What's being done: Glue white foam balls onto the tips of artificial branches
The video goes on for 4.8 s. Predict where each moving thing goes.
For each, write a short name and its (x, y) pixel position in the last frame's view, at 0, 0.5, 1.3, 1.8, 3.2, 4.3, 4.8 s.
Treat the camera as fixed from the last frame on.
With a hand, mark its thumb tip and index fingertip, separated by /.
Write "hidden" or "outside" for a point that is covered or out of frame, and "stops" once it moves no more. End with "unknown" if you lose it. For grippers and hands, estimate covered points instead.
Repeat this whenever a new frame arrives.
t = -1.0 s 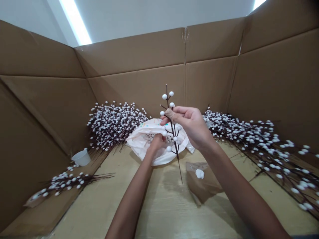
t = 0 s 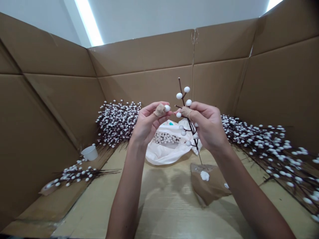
brown branch with white foam balls: (189, 121) (194, 121) (193, 122) (193, 123) (188, 125) (137, 129) (140, 141)
white foam ball: (167, 108) (172, 105) (177, 107) (177, 109) (172, 111) hidden hidden
left hand: (165, 107)/(166, 107) (168, 106)/(170, 104) (174, 108)/(175, 105) (176, 110)/(175, 107) (167, 105)/(173, 101) (132, 101)/(134, 102) (144, 111)/(146, 112)
right hand: (182, 111)/(181, 115) (184, 111)/(185, 116) (184, 113)/(184, 119) (184, 114)/(182, 118) (178, 118)/(177, 120) (165, 141)/(165, 143) unknown

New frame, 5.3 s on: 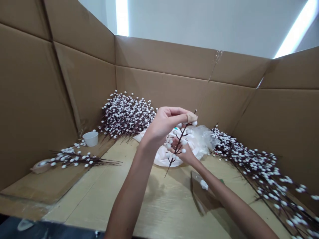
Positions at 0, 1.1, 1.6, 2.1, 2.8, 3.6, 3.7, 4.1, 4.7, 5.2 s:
brown branch with white foam balls: (180, 141) (206, 149) (202, 150) (199, 148) (197, 147) (197, 144) (198, 144) (198, 144) (203, 141) (197, 134)
white foam ball: hidden (233, 127) (227, 130) (222, 128) (216, 127) (212, 123) (212, 123) (215, 122) (218, 120) (212, 121)
left hand: (196, 118)/(198, 120) (223, 139)/(222, 139) (219, 140)/(218, 139) (215, 136)/(215, 136) (211, 135)/(214, 136) (211, 131)/(209, 131) (212, 131)/(210, 131) (215, 130)/(212, 134) (215, 129)/(214, 129) (206, 127)/(212, 127)

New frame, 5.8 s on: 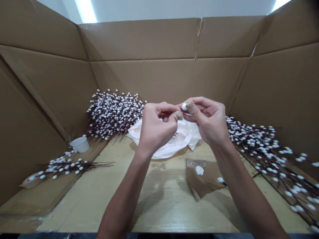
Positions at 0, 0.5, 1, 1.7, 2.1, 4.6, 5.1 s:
brown branch with white foam balls: (168, 123) (170, 135) (160, 123) (125, 109) (118, 106) hidden hidden
white foam ball: (184, 106) (184, 107) (154, 88) (117, 79) hidden hidden hidden
left hand: (180, 115)/(188, 114) (183, 115)/(187, 115) (157, 99)/(158, 99) (56, 99)/(68, 108) outside/(17, 112) unknown
right hand: (186, 104)/(184, 106) (186, 105)/(183, 107) (169, 151)/(166, 139) (122, 130)/(130, 137) (112, 112)/(114, 115) (253, 134)/(245, 133) (279, 102)/(282, 102)

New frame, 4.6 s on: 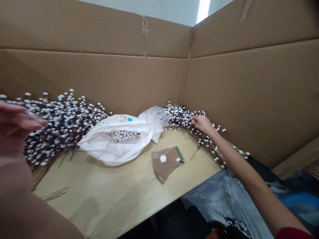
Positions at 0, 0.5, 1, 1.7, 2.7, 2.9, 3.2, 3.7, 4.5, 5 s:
brown branch with white foam balls: hidden (203, 100) (202, 79) (195, 101) (195, 103) (190, 102) (190, 103) (192, 107) (200, 107) (209, 105)
brown branch with white foam balls: hidden (211, 93) (207, 73) (191, 96) (187, 104) (182, 105) (184, 101) (184, 102) (173, 96) (174, 96)
right hand: (195, 122)/(191, 122) (203, 98)/(204, 98) (200, 76)/(204, 76) (191, 99)/(190, 95) (195, 100)/(193, 98) (194, 102)/(190, 98) (195, 104)/(191, 99) (195, 107)/(193, 102) (200, 100)/(200, 99) (211, 98)/(213, 96)

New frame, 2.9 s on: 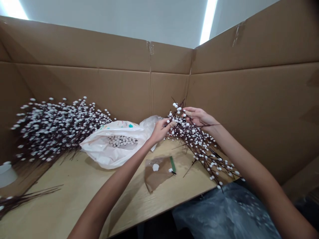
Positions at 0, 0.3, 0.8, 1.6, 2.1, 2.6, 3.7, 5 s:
brown branch with white foam balls: (182, 114) (182, 115) (183, 119) (191, 120) (199, 118) (198, 122) (194, 133) (198, 127)
brown branch with white foam balls: (175, 116) (177, 113) (177, 114) (167, 108) (168, 108) (171, 116) (173, 126) (172, 149)
left hand: (176, 122)/(174, 125) (173, 124)/(173, 125) (171, 126)/(171, 128) (169, 122)/(167, 126) (169, 123)/(165, 129) (172, 126)/(169, 131) (174, 139)/(172, 139) (174, 144)/(175, 150)
right hand: (185, 115)/(183, 110) (186, 117)/(184, 112) (186, 119)/(185, 115) (191, 113)/(192, 112) (200, 112)/(204, 110) (200, 115)/(202, 113) (194, 127)/(196, 121) (199, 117)/(201, 112)

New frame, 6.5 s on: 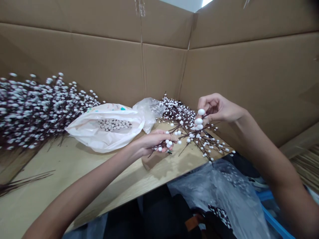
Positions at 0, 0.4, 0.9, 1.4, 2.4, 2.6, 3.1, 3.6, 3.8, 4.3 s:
brown branch with white foam balls: (196, 126) (198, 121) (199, 111) (212, 117) (208, 149) (183, 147) (129, 146) (117, 125) (119, 123) (128, 123)
brown branch with white foam balls: (168, 138) (166, 136) (163, 133) (162, 119) hidden hidden hidden hidden hidden hidden
left hand: (180, 140)/(176, 146) (182, 134)/(178, 137) (177, 126)/(177, 132) (172, 116)/(170, 120) (179, 117)/(177, 122) (174, 156)/(176, 162) (131, 191)/(135, 185) (128, 153)/(130, 152) (130, 147)/(131, 148) (133, 149)/(134, 149)
right hand: (203, 125)/(203, 115) (202, 118)/(204, 108) (202, 109)/(206, 98) (215, 112)/(220, 102) (211, 146)/(215, 140) (191, 140)/(196, 136) (140, 134)/(146, 125) (130, 153)/(128, 156) (141, 134)/(140, 137) (154, 129)/(162, 134)

